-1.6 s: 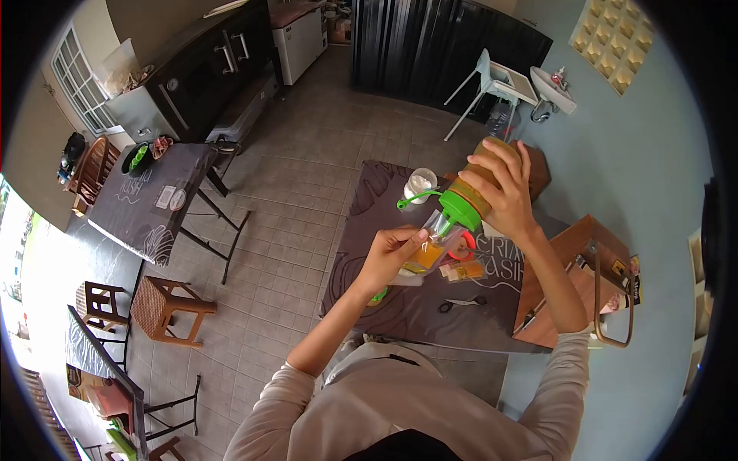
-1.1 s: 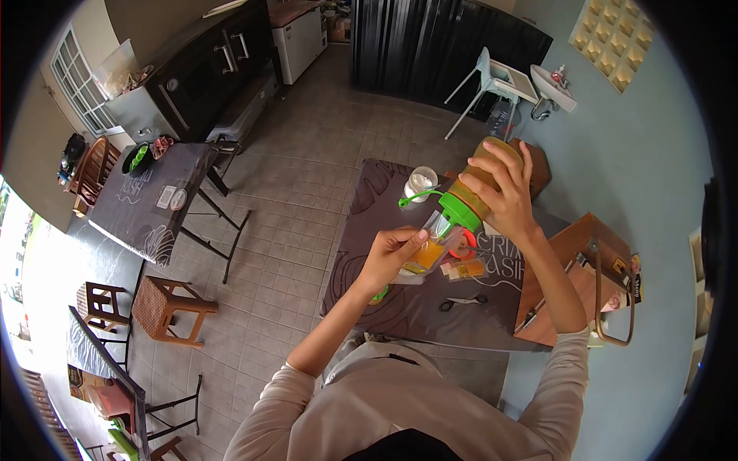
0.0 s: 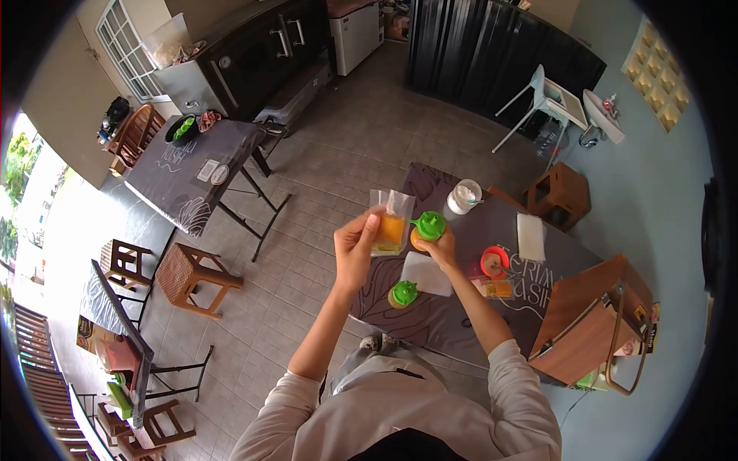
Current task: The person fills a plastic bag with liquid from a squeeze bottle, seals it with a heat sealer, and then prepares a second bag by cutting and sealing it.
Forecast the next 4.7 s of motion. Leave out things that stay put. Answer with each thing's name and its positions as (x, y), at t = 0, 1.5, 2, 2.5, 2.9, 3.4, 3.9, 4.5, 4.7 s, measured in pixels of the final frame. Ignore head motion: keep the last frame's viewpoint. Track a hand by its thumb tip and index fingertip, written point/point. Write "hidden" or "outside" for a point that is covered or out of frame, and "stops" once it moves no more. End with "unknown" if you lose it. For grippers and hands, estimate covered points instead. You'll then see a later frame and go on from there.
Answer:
green-capped squeeze bottle of orange liquid: (428, 232) (425, 251) (425, 251) (425, 251) (425, 251) (425, 251) (429, 223) (480, 187) (488, 195)
clear plastic bag with orange filling: (390, 225) (433, 218) (437, 217) (442, 226) (432, 232) (412, 222) (406, 230) (434, 238) (439, 242)
left hand: (376, 217)/(389, 208) (416, 216)/(429, 211) (421, 241)/(425, 230) (424, 246)/(428, 231) (420, 234)/(426, 221) (400, 221)/(405, 213) (398, 225)/(405, 217) (423, 230)/(432, 225) (429, 233)/(438, 228)
right hand: (418, 238)/(429, 220) (441, 227)/(447, 220) (452, 225)/(455, 221) (456, 234)/(459, 232) (445, 239)/(450, 235) (417, 265)/(446, 225) (418, 231)/(433, 209) (461, 203)/(470, 167) (467, 203)/(470, 172)

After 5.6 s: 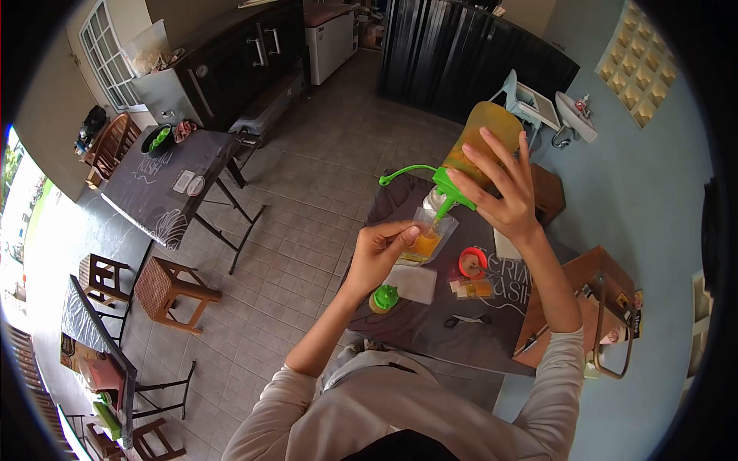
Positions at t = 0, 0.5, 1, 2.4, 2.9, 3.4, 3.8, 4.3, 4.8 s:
green-capped squeeze bottle of orange liquid: (477, 154) (476, 153) (478, 156) (477, 160) (472, 170) (431, 202) (393, 239) stops
clear plastic bag with orange filling: (426, 241) (426, 241) (428, 243) (430, 241) (426, 242) (394, 232) (350, 234) (444, 303) (553, 368)
left hand: (417, 231)/(426, 226) (417, 230)/(427, 225) (419, 231)/(429, 227) (423, 229)/(432, 225) (420, 230)/(427, 227) (384, 225)/(391, 221) (339, 234)/(345, 230) (438, 302)/(443, 297) (545, 370)/(547, 364)
right hand: (466, 185)/(453, 176) (462, 187)/(450, 180) (462, 190)/(450, 186) (463, 195)/(447, 192) (461, 199)/(448, 186) (418, 221)/(427, 188) (387, 242)/(401, 223) (467, 324)/(474, 297) (561, 373)/(562, 370)

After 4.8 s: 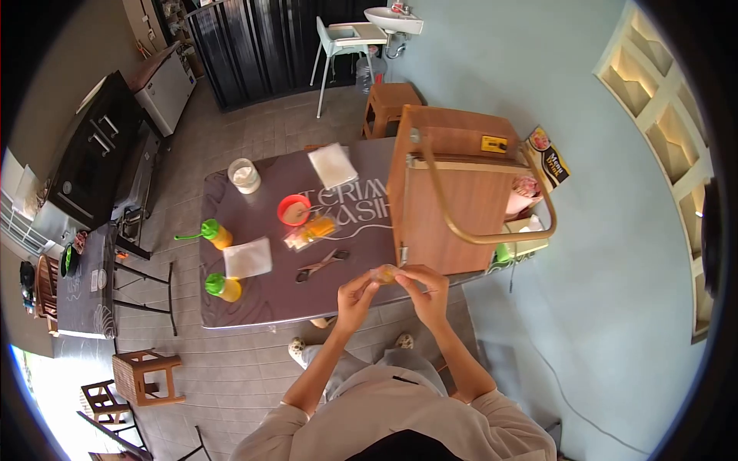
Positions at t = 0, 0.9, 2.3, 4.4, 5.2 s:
clear plastic bag with orange filling: (386, 274) (434, 224) (438, 186) stops
gold lever handle of wooden heat sealer: (507, 239) (519, 134) (516, 219) hidden (504, 236)
left hand: (376, 282)/(380, 272) (428, 225)/(427, 222) (433, 178)/(433, 186) (430, 182)/(426, 189) (429, 182)/(428, 192)
right hand: (399, 275)/(399, 270) (546, 134)/(550, 133) (517, 210)/(529, 217) unknown

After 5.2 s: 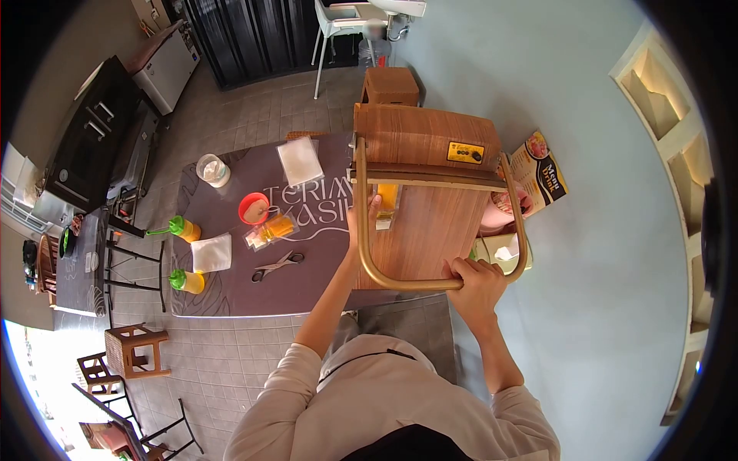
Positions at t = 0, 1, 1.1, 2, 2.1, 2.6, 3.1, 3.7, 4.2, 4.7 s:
gold lever handle of wooden heat sealer: (436, 285) (436, 288) (436, 288) (435, 288) (435, 288) (434, 288) (435, 288) (451, 175) (452, 165) (447, 272)
right hand: (450, 264)/(459, 275) (440, 296)/(455, 288) (439, 298)/(453, 289) (439, 302)/(453, 291) (439, 302)/(453, 291) (439, 301)/(454, 291) (439, 299)/(454, 290) (506, 187)/(522, 185) (501, 176)/(516, 173) (464, 270)/(476, 272)

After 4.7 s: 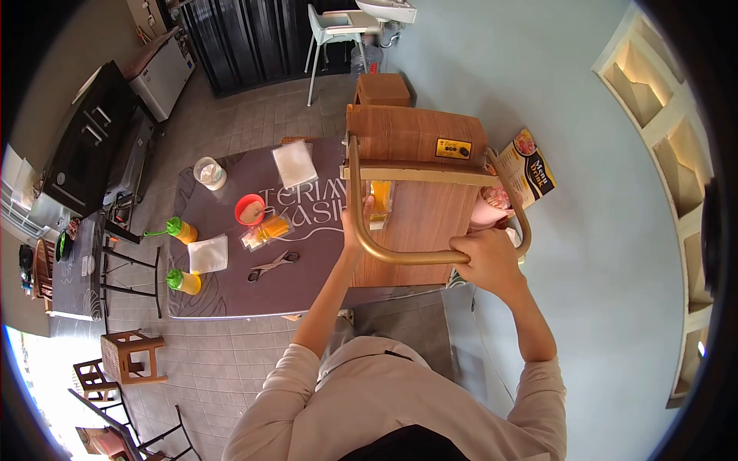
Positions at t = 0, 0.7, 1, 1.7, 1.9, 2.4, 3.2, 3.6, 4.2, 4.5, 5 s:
clear plastic bag with orange filling: (379, 202) (378, 199) (378, 199) (379, 199) (380, 198) (377, 194) (377, 194) (379, 197) (378, 198) (376, 206) (320, 245)
gold lever handle of wooden heat sealer: (438, 257) (431, 270) (431, 270) (430, 273) (428, 275) (424, 280) (426, 274) (426, 277) (427, 273) (446, 212) (448, 217)
left hand: (370, 197)/(371, 202) (368, 194)/(371, 201) (369, 194)/(372, 201) (369, 195)/(372, 201) (370, 195)/(373, 201) (335, 220)/(357, 218) (321, 251)/(371, 278) (364, 199)/(362, 198) (368, 195)/(365, 192) (364, 209)/(362, 206) (308, 241)/(312, 238)
right hand: (455, 255)/(466, 256) (443, 263)/(455, 265) (441, 264)/(451, 265) (438, 269)/(449, 269) (429, 280)/(445, 275) (431, 283)/(443, 278) (438, 252)/(446, 270) (442, 252)/(446, 272) (445, 250)/(451, 268) (477, 184)/(488, 209) (470, 190)/(481, 207)

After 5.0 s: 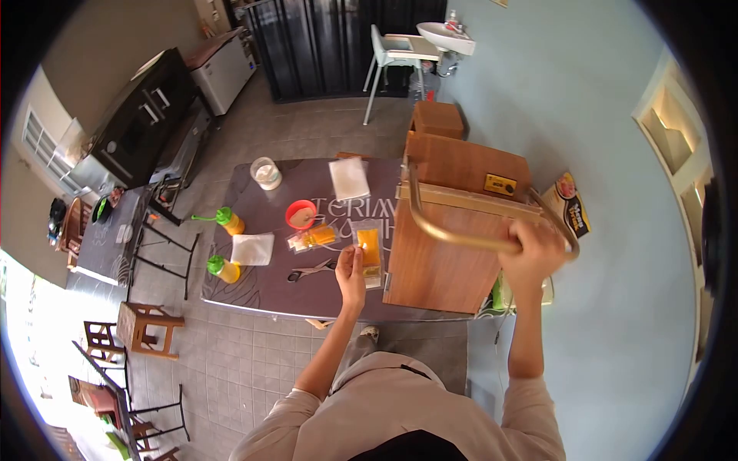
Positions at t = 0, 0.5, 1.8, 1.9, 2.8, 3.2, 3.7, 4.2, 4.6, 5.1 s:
clear plastic bag with orange filling: (369, 255) (335, 280) (299, 278) (303, 268) (308, 245) (311, 245) (317, 246) stops
gold lever handle of wooden heat sealer: (489, 244) (469, 292) (478, 293) stops
left hand: (358, 250)/(361, 248) (333, 284)/(335, 274) (278, 279)/(280, 282) (285, 271)/(288, 272) (305, 250)/(306, 254) (301, 248)/(303, 252) (299, 252)/(300, 254) (332, 278)/(341, 274) (331, 338)/(340, 348) (282, 260)/(285, 258)
right hand: (511, 222)/(518, 238) (466, 292)/(472, 290) (315, 275)/(320, 273) (320, 265)/(323, 262) (313, 245)/(314, 250) (314, 246)/(316, 249) (328, 237)/(332, 241) (328, 245)/(333, 240) (344, 244)/(348, 236) (306, 228)/(311, 222)

